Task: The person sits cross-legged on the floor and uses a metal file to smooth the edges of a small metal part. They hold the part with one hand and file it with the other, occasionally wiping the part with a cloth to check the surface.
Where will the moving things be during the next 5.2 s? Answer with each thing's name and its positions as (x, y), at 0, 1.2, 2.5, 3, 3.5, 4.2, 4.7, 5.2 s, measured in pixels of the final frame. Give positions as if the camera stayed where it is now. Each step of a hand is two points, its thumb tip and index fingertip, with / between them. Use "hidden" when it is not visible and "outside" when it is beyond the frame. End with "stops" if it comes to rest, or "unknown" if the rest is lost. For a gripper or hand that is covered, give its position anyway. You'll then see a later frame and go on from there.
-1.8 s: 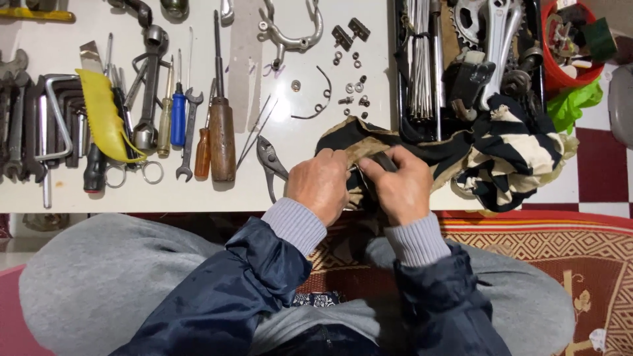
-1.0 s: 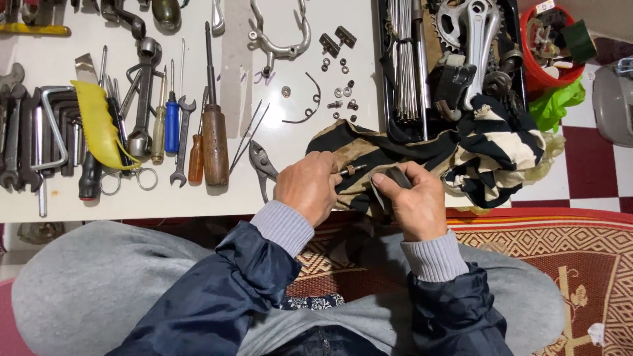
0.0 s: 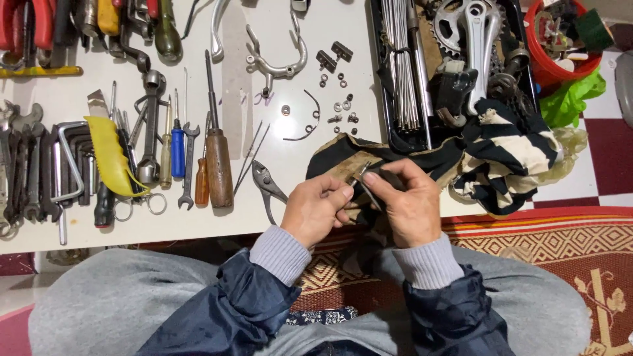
small metal pivot bolt: (358, 176) (359, 178) (364, 175) (357, 155) (358, 158) (346, 176) (345, 181) (343, 184)
folded dark gray sandpaper: (381, 183) (393, 178) (374, 179) (379, 183) (376, 176) (358, 186) (357, 183) (363, 177)
left hand: (347, 190)/(349, 191) (355, 184)/(356, 184) (363, 187)/(360, 182) (351, 173)/(350, 170) (353, 177)/(354, 175) (335, 193)/(332, 192) (338, 196)/(335, 196) (338, 194)/(336, 197)
right hand: (369, 175)/(381, 171) (390, 171)/(392, 163) (376, 168)/(374, 157) (393, 168)/(381, 160) (380, 179)/(385, 162) (360, 188)/(366, 176) (356, 183)/(362, 176) (363, 174)/(371, 169)

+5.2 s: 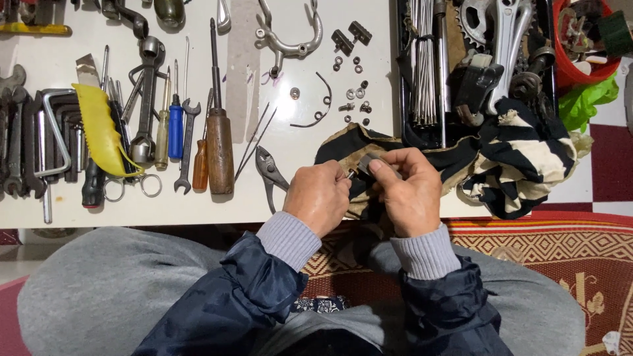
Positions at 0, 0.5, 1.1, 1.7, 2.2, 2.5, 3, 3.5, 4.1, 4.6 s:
small metal pivot bolt: (352, 173) (351, 171) (351, 168) (347, 143) (409, 181) (414, 184) (416, 191) stops
folded dark gray sandpaper: (372, 166) (368, 165) (365, 158) (395, 160) stops
black and beige striped cloth: (415, 154) (415, 154) (415, 154) (415, 154) (424, 169) (426, 173) (425, 169) (424, 169) (426, 168) (430, 169)
left hand: (347, 183)/(343, 186) (343, 181)/(343, 186) (345, 179)/(340, 181) (340, 162)/(339, 162) (393, 195)/(392, 192) (400, 201)/(398, 200) (408, 203)/(401, 200) (405, 203)/(404, 205) (415, 213)/(408, 207) (408, 207)/(405, 206)
right hand: (373, 164)/(382, 159) (364, 168)/(371, 165) (359, 162)/(367, 154) (402, 158)/(415, 147) (419, 199)/(426, 198) (440, 196)/(441, 194) (422, 194)/(427, 187) (424, 198)/(429, 193) (426, 192)/(430, 181) (426, 196)/(433, 188)

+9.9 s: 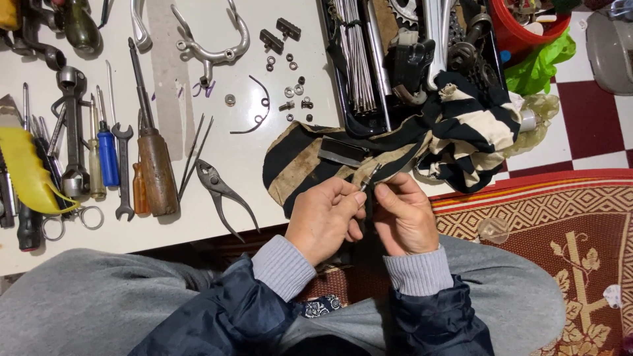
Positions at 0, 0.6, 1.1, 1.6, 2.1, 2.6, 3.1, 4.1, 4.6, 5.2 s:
right hand: (382, 186)/(384, 177) (387, 181)/(385, 176) (374, 189)/(371, 188) (381, 188)/(374, 183) (375, 184)/(370, 183) (383, 192)/(380, 189) (378, 195)/(379, 189) (375, 186)/(379, 177) stops

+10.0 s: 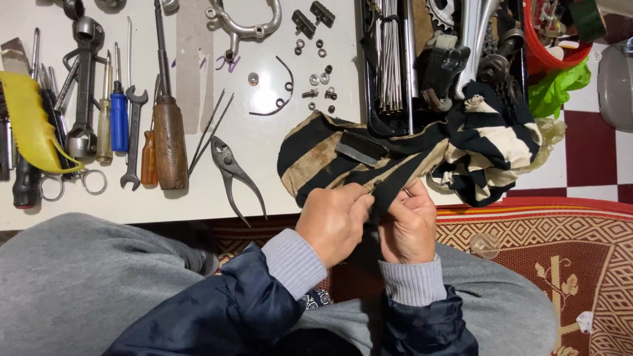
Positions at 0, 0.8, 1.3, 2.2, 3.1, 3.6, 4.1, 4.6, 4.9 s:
right hand: (380, 189)/(397, 182) (383, 194)/(394, 186) (387, 199)/(393, 183) (381, 199)/(385, 191) (386, 198)/(391, 191) (388, 199)/(389, 190) (391, 192)/(387, 187) (390, 191)/(390, 186) (401, 188)/(395, 176)

